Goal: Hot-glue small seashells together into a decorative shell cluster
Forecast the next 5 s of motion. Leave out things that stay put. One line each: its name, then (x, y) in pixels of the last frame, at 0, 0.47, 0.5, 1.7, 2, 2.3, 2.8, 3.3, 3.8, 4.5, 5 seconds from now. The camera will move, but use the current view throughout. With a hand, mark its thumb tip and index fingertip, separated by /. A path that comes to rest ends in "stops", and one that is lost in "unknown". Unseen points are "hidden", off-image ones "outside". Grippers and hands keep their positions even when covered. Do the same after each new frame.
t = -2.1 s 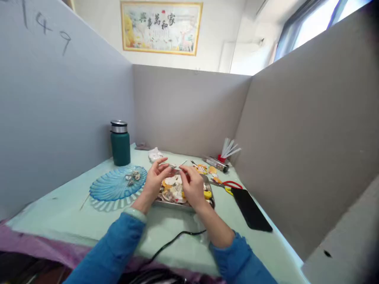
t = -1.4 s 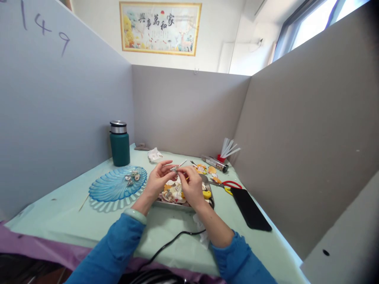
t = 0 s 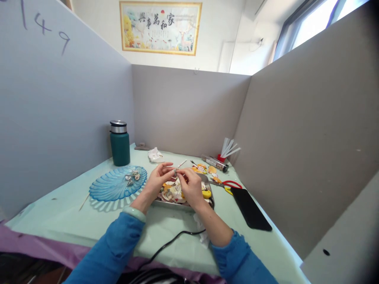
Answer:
left hand: (175, 172)/(172, 164) (174, 170)/(173, 164) (174, 171)/(173, 164) (176, 174)/(173, 161) (176, 173)/(172, 159) (176, 173)/(172, 160) (176, 174)/(173, 162) (174, 171)/(172, 161) (173, 171)/(172, 162) (175, 192)/(182, 180) (174, 174)/(173, 163)
right hand: (180, 173)/(176, 174) (179, 174)/(176, 173) (179, 175)/(176, 173) (177, 176)/(177, 170) (178, 175)/(178, 171) (178, 174)/(178, 171) (178, 173)/(179, 169) (178, 174)/(178, 166) (177, 174)/(178, 165) (185, 171)/(182, 166) (182, 171)/(180, 167)

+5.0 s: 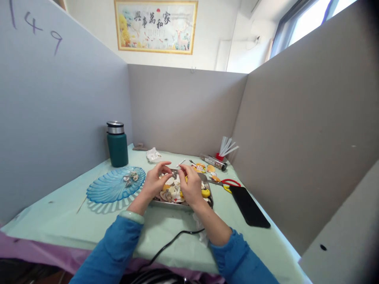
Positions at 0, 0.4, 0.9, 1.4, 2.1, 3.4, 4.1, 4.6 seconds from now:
small white-and-grey seashell: (178, 168) (174, 170) (171, 172) (171, 174) (175, 171) (175, 173) (168, 178) (171, 175)
left hand: (172, 174)/(172, 163) (173, 172)/(169, 160) (170, 172)/(168, 161) (171, 173)/(169, 162) (155, 176)/(157, 167) (154, 178)/(157, 169) (169, 176)/(171, 170) (169, 177)/(169, 166)
right hand: (181, 171)/(178, 167) (177, 174)/(175, 169) (175, 177)/(172, 172) (172, 178)/(171, 173) (175, 175)/(174, 171) (176, 175)/(173, 172) (172, 179)/(169, 180) (175, 175)/(174, 177)

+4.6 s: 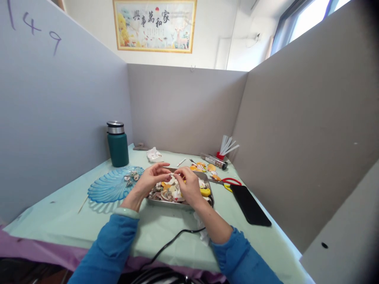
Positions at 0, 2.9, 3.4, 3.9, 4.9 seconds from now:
yellow hot glue gun: (204, 192) (204, 192) (204, 192) (204, 192) (188, 187)
small white-and-grey seashell: (172, 174) (162, 175) (162, 174) hidden hidden
left hand: (170, 176)/(169, 165) (163, 175)/(164, 169) (161, 176)/(164, 169) (162, 176)/(165, 169) (145, 171)/(147, 163)

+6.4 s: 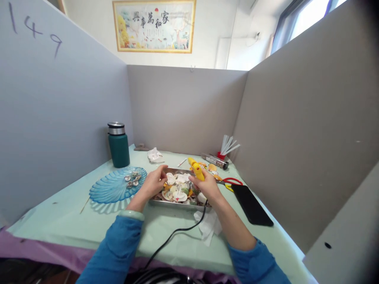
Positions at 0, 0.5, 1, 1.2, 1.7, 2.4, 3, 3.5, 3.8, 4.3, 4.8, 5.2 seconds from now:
yellow hot glue gun: (197, 170) (194, 171) (196, 170) (196, 170) (195, 169) (192, 174) (187, 180) (186, 183) stops
small white-and-grey seashell: hidden (181, 177) (183, 178) (183, 178) (183, 179) (170, 170) stops
left hand: (166, 179)/(169, 168) (180, 176)/(178, 164) (182, 180)/(180, 169) (183, 180)/(181, 170) (182, 180)/(180, 171) (173, 170)/(168, 166) stops
right hand: (190, 176)/(191, 174) (184, 179)/(187, 176) (185, 179)/(190, 173) (185, 180)/(189, 173) (186, 179)/(190, 171) (186, 180)/(189, 181) (184, 185)/(189, 186) (186, 187)/(187, 186) stops

